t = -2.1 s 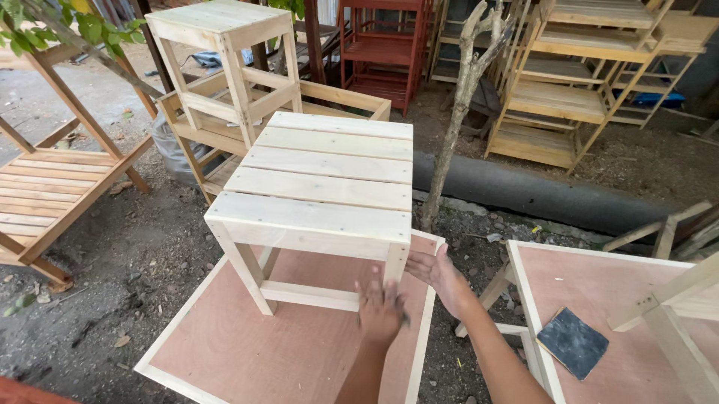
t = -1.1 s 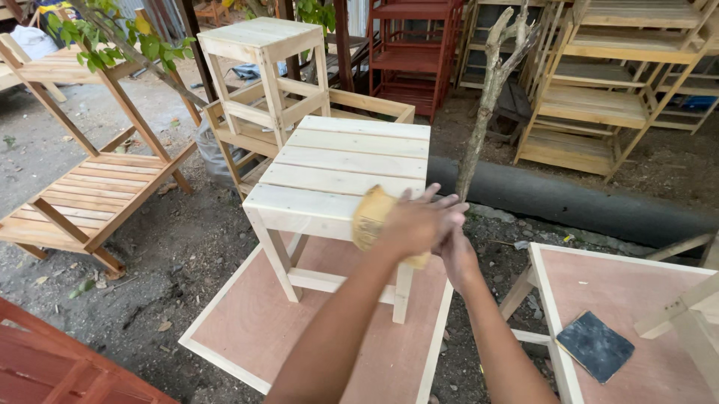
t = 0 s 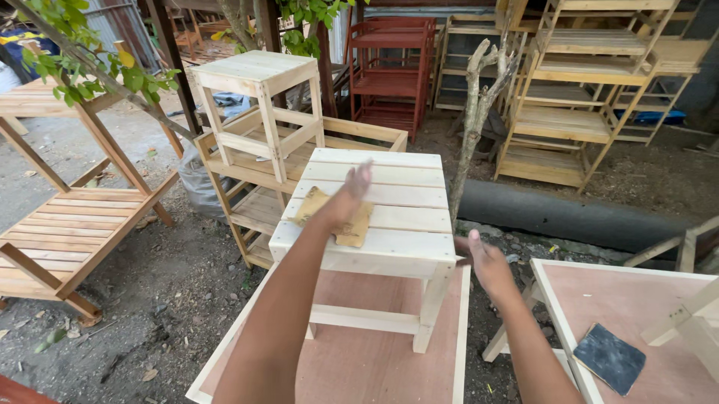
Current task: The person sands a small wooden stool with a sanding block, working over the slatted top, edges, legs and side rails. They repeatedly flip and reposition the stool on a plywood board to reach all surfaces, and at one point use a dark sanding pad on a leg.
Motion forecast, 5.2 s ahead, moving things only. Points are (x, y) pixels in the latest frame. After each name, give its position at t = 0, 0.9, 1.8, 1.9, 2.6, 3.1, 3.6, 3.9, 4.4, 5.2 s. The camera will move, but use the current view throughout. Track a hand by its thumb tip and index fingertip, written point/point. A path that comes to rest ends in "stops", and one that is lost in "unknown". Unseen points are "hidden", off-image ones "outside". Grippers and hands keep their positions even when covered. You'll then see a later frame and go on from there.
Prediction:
small slatted wooden stool: (368, 230) (368, 230) (368, 230) (368, 230) (368, 230) (381, 232) (407, 257) (416, 258) (386, 254) (367, 252)
yellow sandpaper: (334, 217) (338, 209) (317, 196) (364, 201) (310, 198) (313, 208) (359, 192) (343, 226) (343, 226) (332, 210)
left hand: (366, 176)/(366, 163) (379, 222)/(384, 203) (358, 205)/(367, 194) (404, 220)/(411, 206) (326, 202)/(327, 188) (338, 225)/(333, 199) (381, 203)/(386, 177) (370, 204)/(357, 180) (334, 233)/(309, 216) (358, 215)/(369, 204)
right hand: (474, 231)/(455, 239) (403, 219)/(408, 202) (435, 203)/(442, 195) (432, 202)/(444, 191) (315, 283)/(317, 231) (363, 281)/(340, 249) (456, 322)/(448, 291) (493, 277)/(524, 269) (463, 248)/(480, 217) (393, 238)/(394, 219)

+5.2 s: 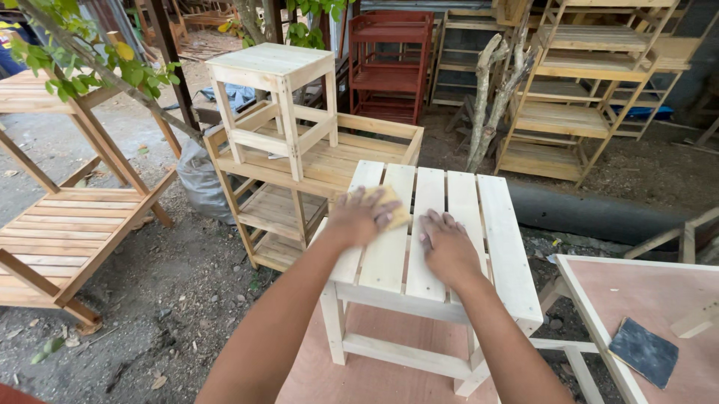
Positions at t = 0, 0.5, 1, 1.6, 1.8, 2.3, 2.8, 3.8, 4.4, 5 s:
yellow sandpaper: (382, 209) (368, 252) (363, 246) (382, 207) (397, 175) (392, 177) (394, 177) (367, 235) (397, 184) (393, 193)
left hand: (392, 213)/(400, 201) (381, 268)/(393, 250) (380, 254)/(376, 227) (389, 214)/(389, 195) (404, 175)/(402, 164) (412, 185)/(407, 166) (410, 188)/(400, 169) (399, 261)/(402, 229) (423, 192)/(425, 173) (425, 205)/(428, 184)
right hand: (425, 237)/(424, 217) (412, 241)/(418, 218) (421, 237)/(421, 214) (420, 249)/(432, 224) (432, 249)/(440, 224) (440, 246)/(444, 218) (438, 241)/(442, 216) (437, 237)/(439, 214) (458, 245)/(459, 223) (461, 242)/(468, 221)

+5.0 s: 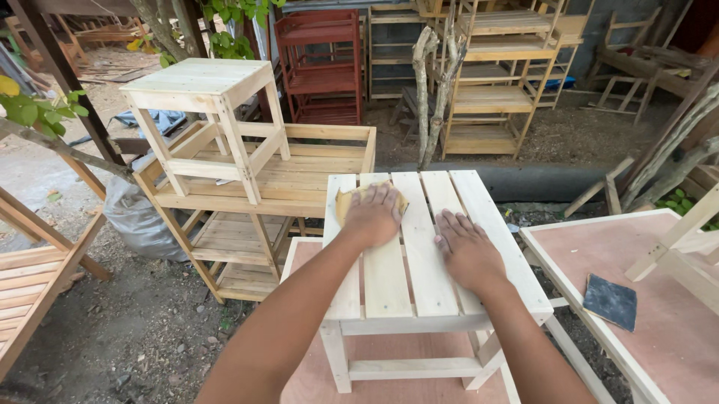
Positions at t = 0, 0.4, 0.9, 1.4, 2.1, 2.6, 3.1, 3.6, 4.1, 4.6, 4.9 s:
yellow sandpaper: (368, 205) (365, 214) (360, 200) (357, 187) (358, 276) (343, 267) (351, 245) (380, 266) (395, 275) (389, 185) (389, 225)
left hand: (396, 208)/(393, 187) (398, 224)/(396, 199) (399, 212)/(396, 185) (394, 188)/(392, 168) (395, 293)/(396, 257) (382, 281)/(381, 246) (386, 249)/(382, 225) (420, 275)/(419, 251) (432, 287)/(433, 256) (419, 183)/(412, 165) (421, 235)/(421, 212)
right hand: (438, 239)/(439, 216) (439, 243)/(441, 219) (439, 243)/(440, 220) (436, 242)/(439, 218) (418, 237)/(424, 212) (413, 255)/(417, 226) (414, 251)/(415, 224) (441, 253)/(434, 227) (453, 255)/(446, 227) (464, 257)/(455, 229) (460, 252)/(451, 223)

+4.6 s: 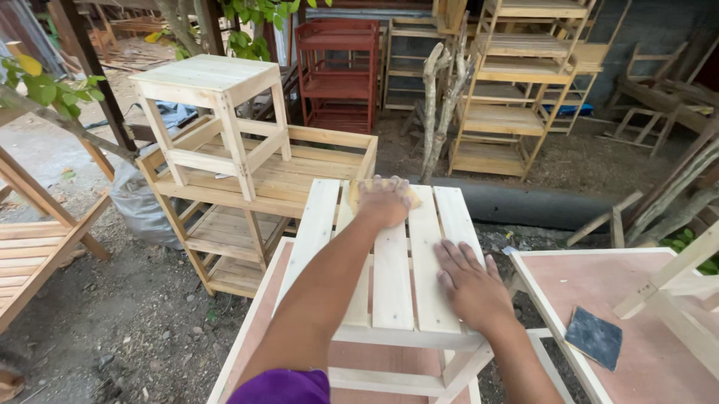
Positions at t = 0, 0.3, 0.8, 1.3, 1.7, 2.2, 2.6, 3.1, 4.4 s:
yellow sandpaper: (380, 195) (373, 235) (384, 197) (384, 195) (383, 196) (396, 238) (389, 215) (379, 204) (377, 204)
left hand: (409, 197)/(405, 178) (404, 248)/(407, 225) (415, 199)/(404, 186) (420, 200)/(406, 182) (424, 209)/(423, 188) (435, 255)/(433, 227) (429, 220)/(424, 197) (424, 207)/(418, 184) (417, 209)/(415, 189)
right hand: (442, 275)/(437, 246) (440, 269)/(434, 239) (443, 271)/(438, 242) (443, 270)/(438, 240) (446, 265)/(452, 237) (448, 249)/(449, 225) (441, 250)/(444, 225) (441, 246)/(442, 222) (435, 243)/(435, 217)

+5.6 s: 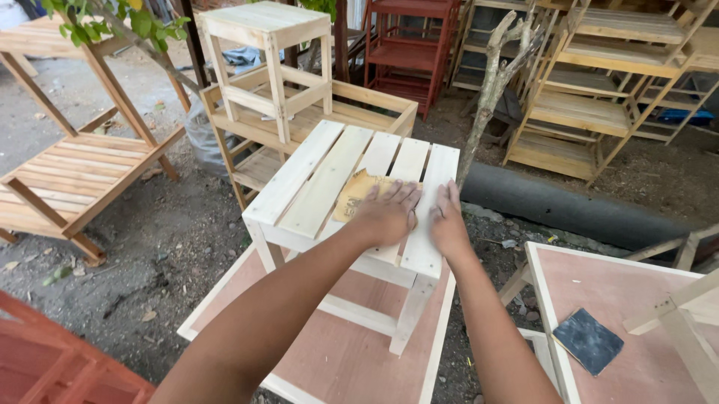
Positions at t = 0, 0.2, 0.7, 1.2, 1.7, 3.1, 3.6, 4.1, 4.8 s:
yellow sandpaper: (368, 198) (350, 232) (367, 201) (406, 186) (406, 206) (366, 153) (321, 205) (365, 159) (363, 172)
left hand: (414, 216)/(418, 190) (395, 255)/(403, 223) (413, 219)/(416, 191) (447, 203)/(454, 180) (448, 237)/(463, 221) (409, 165)/(406, 143) (358, 220)/(373, 205) (394, 174)/(406, 155) (397, 193)/(409, 175)
right hand: (436, 209)/(439, 189) (432, 205)/(436, 184) (444, 218)/(449, 207) (479, 221)/(446, 209) (505, 210)/(468, 197) (453, 204)/(464, 186) (448, 194)/(460, 180) (414, 197)/(424, 175) (412, 194)/(423, 173)

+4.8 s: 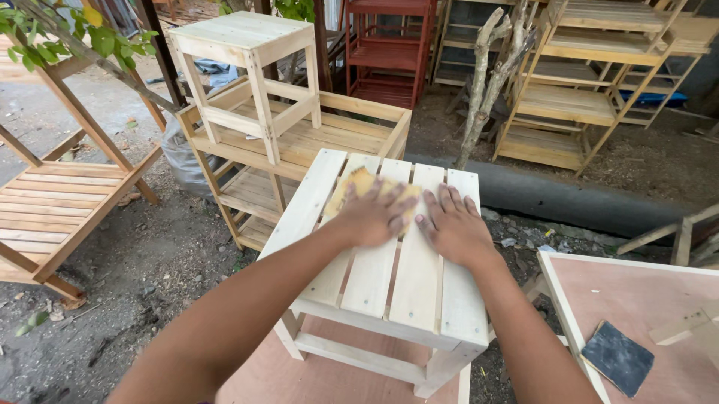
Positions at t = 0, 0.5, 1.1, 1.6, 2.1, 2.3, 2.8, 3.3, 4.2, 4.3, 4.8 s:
yellow sandpaper: (366, 198) (363, 184) (354, 186) (342, 212) (342, 251) (356, 229) (349, 271) (399, 272) (471, 313) (473, 312) (463, 297)
left hand: (407, 219)/(416, 197) (404, 202)/(406, 180) (395, 202)/(391, 178) (390, 231)/(389, 206) (383, 287)/(392, 256) (400, 255)/(404, 231) (383, 301)/(397, 277) (442, 292)/(439, 264) (367, 236)/(366, 217) (370, 238)/(371, 216) (376, 245)/(374, 214)
right hand: (421, 218)/(430, 192) (419, 214)/(425, 189) (405, 233)/(414, 205) (399, 247)/(408, 216) (407, 252)/(417, 221) (419, 262)/(430, 232) (429, 266)/(437, 235) (452, 249)/(444, 229) (446, 300)/(445, 262) (443, 291)/(445, 256) (421, 285)/(426, 248)

